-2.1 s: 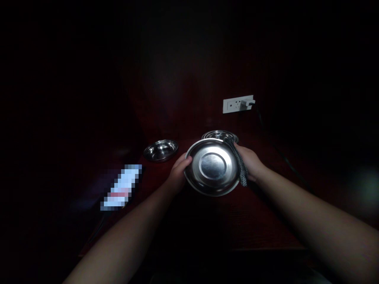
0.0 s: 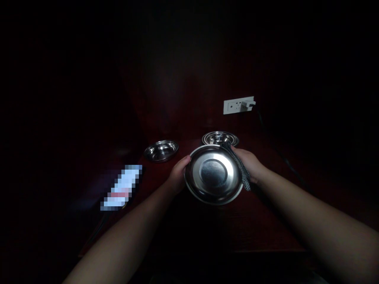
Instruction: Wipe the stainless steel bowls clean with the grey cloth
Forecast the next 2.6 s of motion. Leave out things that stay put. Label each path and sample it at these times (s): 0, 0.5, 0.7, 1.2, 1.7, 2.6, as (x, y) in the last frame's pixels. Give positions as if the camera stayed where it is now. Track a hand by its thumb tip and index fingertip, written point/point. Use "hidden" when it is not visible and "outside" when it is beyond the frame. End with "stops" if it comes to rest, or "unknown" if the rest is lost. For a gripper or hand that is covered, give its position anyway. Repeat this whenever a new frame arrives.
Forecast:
stainless steel bowl: (213, 174) (214, 169) (218, 155) (216, 155) (214, 158) (213, 164)
grey cloth: (241, 166) (242, 164) (246, 153) (242, 154) (241, 157) (241, 160)
right hand: (227, 145)/(223, 152) (231, 142)/(227, 149) (242, 137)/(238, 143) (241, 138)/(236, 145) (235, 140)/(230, 146) (232, 142)/(227, 150)

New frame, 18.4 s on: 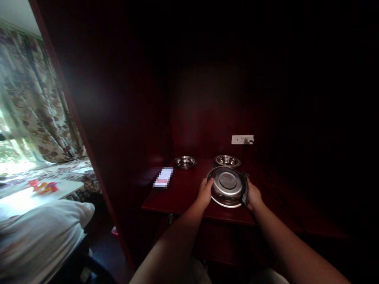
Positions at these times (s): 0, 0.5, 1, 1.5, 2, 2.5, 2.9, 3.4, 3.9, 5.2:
stainless steel bowl: (227, 186) (227, 186) (225, 188) (222, 192) (219, 193) (218, 192) (218, 194) (218, 195) (222, 192) (222, 189)
grey cloth: (246, 190) (243, 193) (244, 191) (238, 175) (219, 176) (210, 175) (208, 181) (210, 189) (213, 189) (219, 187)
left hand: (213, 179)/(214, 180) (214, 181)/(213, 180) (207, 179)/(211, 181) (202, 179)/(206, 182) (201, 178)/(207, 181) (201, 178)/(207, 181) (198, 177)/(207, 178) (197, 177)/(211, 178) (209, 181)/(214, 179) (214, 186)/(216, 180)
right hand: (244, 176)/(239, 180) (245, 179)/(239, 182) (237, 177)/(235, 184) (241, 163)/(237, 169) (219, 171)/(216, 174) (208, 172)/(208, 174) (206, 179)/(205, 180) (207, 189)/(203, 186) (214, 196)/(206, 185) (219, 199)/(213, 180)

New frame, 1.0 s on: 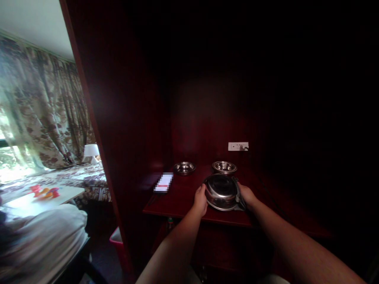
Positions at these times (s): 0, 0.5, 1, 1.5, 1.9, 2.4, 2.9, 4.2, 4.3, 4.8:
stainless steel bowl: (221, 192) (219, 196) (216, 197) (216, 196) (216, 198) (216, 198) (219, 196) (219, 193) stops
grey cloth: (240, 195) (234, 180) (216, 180) (208, 180) (206, 185) (208, 192) (211, 193) (216, 191) stops
left hand: (205, 183)/(209, 186) (201, 183)/(205, 186) (200, 183)/(205, 186) (200, 183)/(206, 185) (197, 182)/(205, 183) (196, 182)/(209, 183) (207, 185)/(212, 183) (211, 190)/(214, 184) (211, 191)/(214, 185) (214, 197)/(216, 187)
right hand: (233, 181)/(231, 188) (236, 168)/(233, 174) (217, 176)/(214, 179) (206, 177)/(206, 179) (205, 183)/(203, 184) (205, 192)/(202, 190) (211, 199)/(204, 189) (217, 202)/(211, 184) (217, 203)/(211, 185) (220, 202)/(214, 184)

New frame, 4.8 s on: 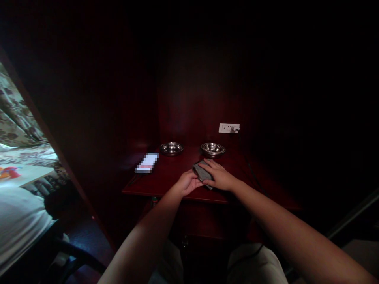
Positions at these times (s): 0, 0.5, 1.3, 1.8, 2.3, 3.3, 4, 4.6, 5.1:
stainless steel bowl: (205, 173) (203, 172) (201, 171) (202, 167) (200, 169) (202, 170) (199, 165) (207, 144) (205, 150)
grey cloth: (203, 173) (202, 170) (200, 169) (203, 165) (199, 166) (202, 169) (200, 163) (206, 143) (206, 151)
left hand: (199, 177)/(201, 168) (196, 169)/(204, 170) (195, 170)/(200, 168) (202, 183)/(203, 171) (194, 167)/(205, 167) (191, 167)/(201, 167) (191, 162)/(202, 161) (196, 144)/(204, 142) (192, 148)/(202, 147)
right hand: (204, 183)/(199, 165) (203, 178)/(200, 161) (202, 170)/(204, 161) (204, 164)/(208, 161) (198, 167)/(201, 158) (203, 170)/(203, 162) (202, 161)/(202, 156) (205, 147)/(208, 137) (205, 155)/(205, 144)

